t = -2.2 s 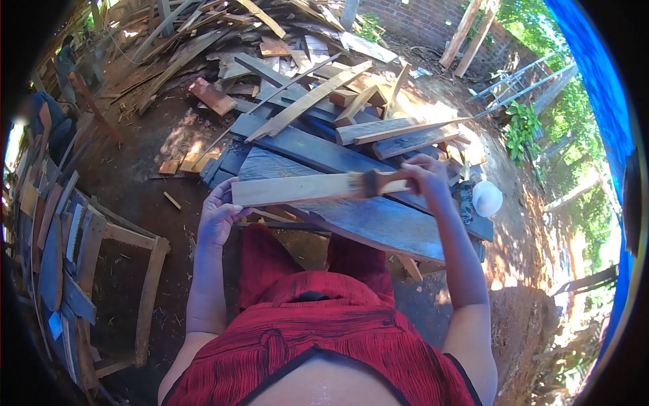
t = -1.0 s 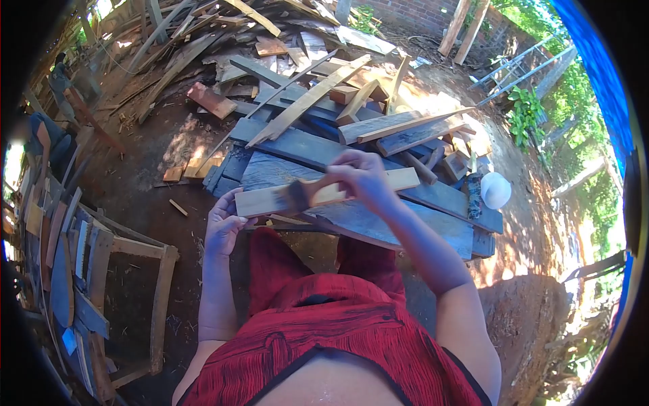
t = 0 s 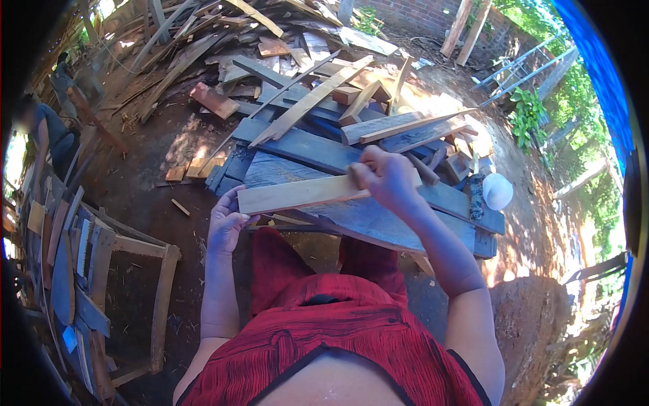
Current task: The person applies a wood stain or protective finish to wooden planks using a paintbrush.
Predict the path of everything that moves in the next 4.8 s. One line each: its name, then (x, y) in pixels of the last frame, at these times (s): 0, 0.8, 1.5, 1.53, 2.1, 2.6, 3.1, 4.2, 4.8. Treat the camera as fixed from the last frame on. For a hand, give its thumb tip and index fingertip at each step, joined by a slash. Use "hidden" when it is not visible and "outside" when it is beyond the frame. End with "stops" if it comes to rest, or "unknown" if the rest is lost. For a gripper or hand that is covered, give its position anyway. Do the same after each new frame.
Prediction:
wooden-handled paintbrush: (358, 177) (389, 186) (349, 185) (338, 186) (335, 187) (431, 174) (292, 181) (423, 210) (423, 214)
pale yellow wooden plank: (330, 190) (329, 189) (329, 190) (325, 189) (331, 191) (332, 188) (330, 189) (334, 181) (349, 180)
left hand: (245, 217)/(244, 187) (245, 217)/(244, 187) (245, 218)/(244, 186) (245, 218)/(244, 186) (246, 220)/(244, 189) (246, 217)/(244, 185) (246, 217)/(244, 186) (255, 190)/(248, 177) (358, 161)/(350, 134)
right hand: (359, 165)/(364, 166) (417, 165)/(415, 168) (349, 173)/(355, 174) (340, 173)/(345, 173) (364, 166)/(362, 167) (437, 165)/(440, 166) (290, 171)/(298, 167) (456, 214)/(451, 214) (450, 218)/(446, 217)

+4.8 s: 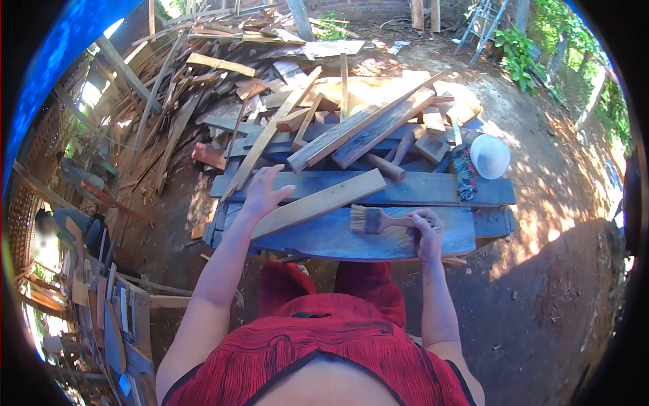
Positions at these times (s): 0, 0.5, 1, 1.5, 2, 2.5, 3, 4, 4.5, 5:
wooden-handled paintbrush: (380, 220) (383, 219) (383, 219) (381, 219) (390, 218) (439, 218) (419, 195) (234, 220) (346, 200) (407, 184)
pinkish-tan wooden plank: (331, 139) (331, 139) (341, 126) (308, 125) (320, 186) (330, 221) (332, 209) (341, 201) stops
left hand: (292, 190)/(281, 167) (310, 171)/(307, 145) (304, 155)/(297, 139) (252, 137)/(265, 150) (233, 204)/(255, 219) (246, 232)/(266, 245) (254, 212)/(271, 225) (248, 212)/(262, 207) stops
right hand: (415, 215)/(412, 215) (416, 216)/(414, 216) (416, 215)/(414, 215) (416, 215)/(412, 215) (432, 212)/(424, 212) (483, 215)/(469, 215) (463, 186)/(458, 191) (238, 208)/(243, 207) (370, 180)/(370, 183) (406, 174)/(415, 174)

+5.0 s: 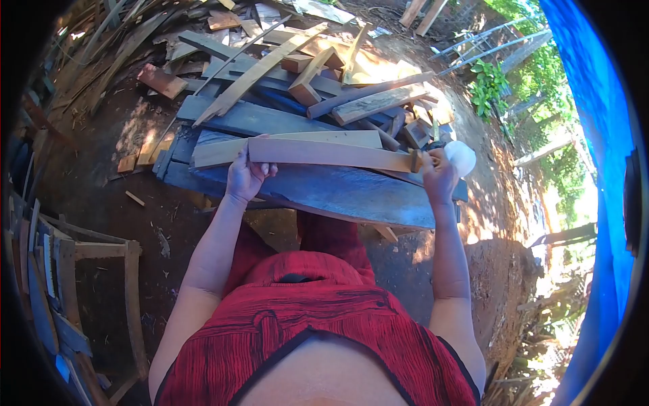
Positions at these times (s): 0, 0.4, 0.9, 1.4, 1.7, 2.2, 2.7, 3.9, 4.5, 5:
wooden-handled paintbrush: (423, 161) (275, 137) (346, 153) (425, 160) (352, 144) (288, 149) (439, 169) (368, 161) (399, 154) (256, 140)
right hand: (426, 153)/(430, 155) (290, 119)/(295, 122) (380, 138)/(378, 141) (438, 150)/(441, 152) (357, 131)/(363, 132) (314, 128)/(315, 131) (459, 160)/(456, 165) (399, 144)/(397, 150) (410, 144)/(414, 146) (281, 115)/(282, 118)

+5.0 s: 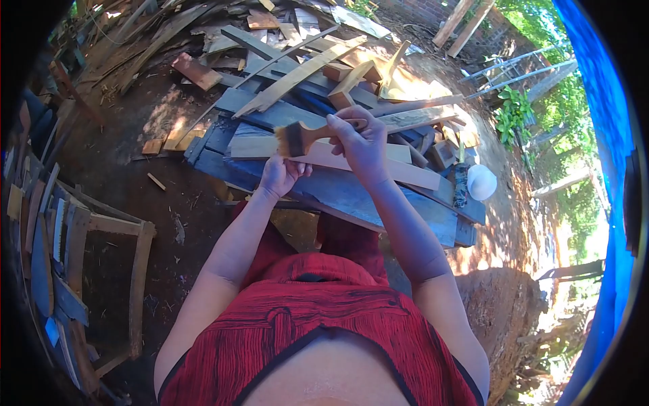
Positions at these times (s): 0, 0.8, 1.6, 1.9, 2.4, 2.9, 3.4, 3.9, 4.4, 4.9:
wooden-handled paintbrush: (304, 137) (452, 180) (324, 146) (422, 174) (464, 178) (370, 167) (335, 172) (465, 185) (423, 172) (354, 169)
pinkish-tan wooden plank: (363, 164) (370, 164) (366, 164) (368, 163) (376, 177) (374, 183) (377, 187) stops
left hand: (284, 141)/(303, 147) (284, 140)/(307, 137) (283, 140)/(304, 142) (291, 141)/(308, 138) (312, 176)/(315, 162) (312, 188)/(313, 175) (314, 193)/(312, 182) (316, 199)/(316, 184) stops
right hand: (331, 117)/(332, 121) (464, 171)/(465, 176) (354, 128)/(354, 131) (452, 166)/(449, 170) (476, 168)/(478, 170) (384, 142)/(387, 146) (363, 140)/(364, 145) (487, 170)/(485, 175) (432, 153)/(431, 158) (386, 140)/(385, 145)

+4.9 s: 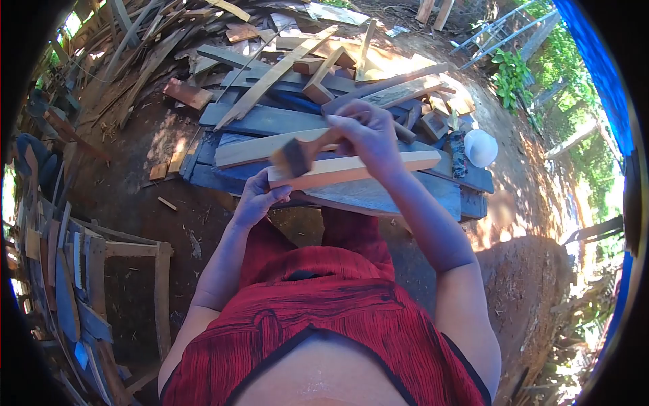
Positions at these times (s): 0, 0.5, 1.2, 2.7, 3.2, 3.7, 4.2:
wooden-handled paintbrush: (305, 152) (463, 146) (315, 146) (351, 148) (366, 152) (455, 144) (375, 143)
left hand: (288, 191)/(288, 177) (288, 185)/(288, 174) (287, 186)/(286, 174) (289, 185)/(289, 176) (288, 188)/(287, 175) (289, 186)/(288, 174) (291, 179)/(288, 153)
right hand: (332, 116)/(334, 122) (479, 131)/(480, 134) (328, 116)/(332, 122) (361, 117)/(362, 123) (397, 124)/(396, 128) (460, 133)/(462, 135) (399, 122)/(398, 127)

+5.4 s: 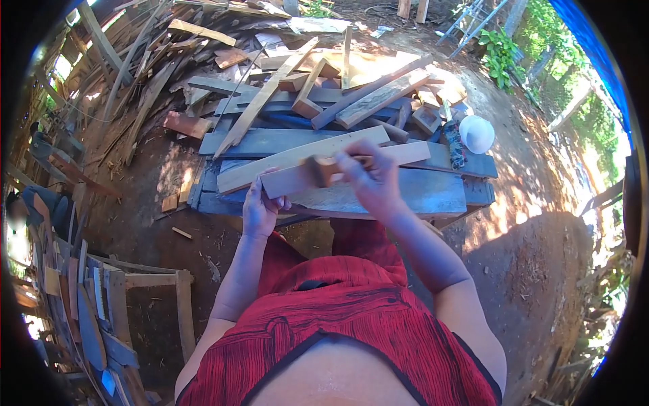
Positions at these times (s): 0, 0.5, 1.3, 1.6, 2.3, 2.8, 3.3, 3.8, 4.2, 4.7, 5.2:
wooden-handled paintbrush: (327, 170) (369, 163) (370, 162) (283, 194) (445, 146) (302, 185) (413, 154) (448, 136) (447, 135) (362, 154) (447, 142)
left hand: (255, 178)/(275, 171) (255, 177)/(277, 171) (262, 167)/(271, 178) (258, 171)/(272, 182) (260, 170)/(275, 183) (258, 173)/(273, 187) (259, 171)/(273, 185) (264, 173)/(270, 183) (266, 172)/(267, 178) (261, 169)/(268, 176) (255, 172)/(268, 171)
right hand: (338, 155)/(340, 159) (403, 145)/(398, 148) (381, 164)/(386, 165) (297, 199)/(299, 191) (457, 144)/(456, 148) (321, 208)/(324, 203) (438, 150)/(437, 150) (468, 133)/(466, 133) (472, 127)/(468, 130) (404, 132)/(400, 138) (457, 126)/(459, 132)

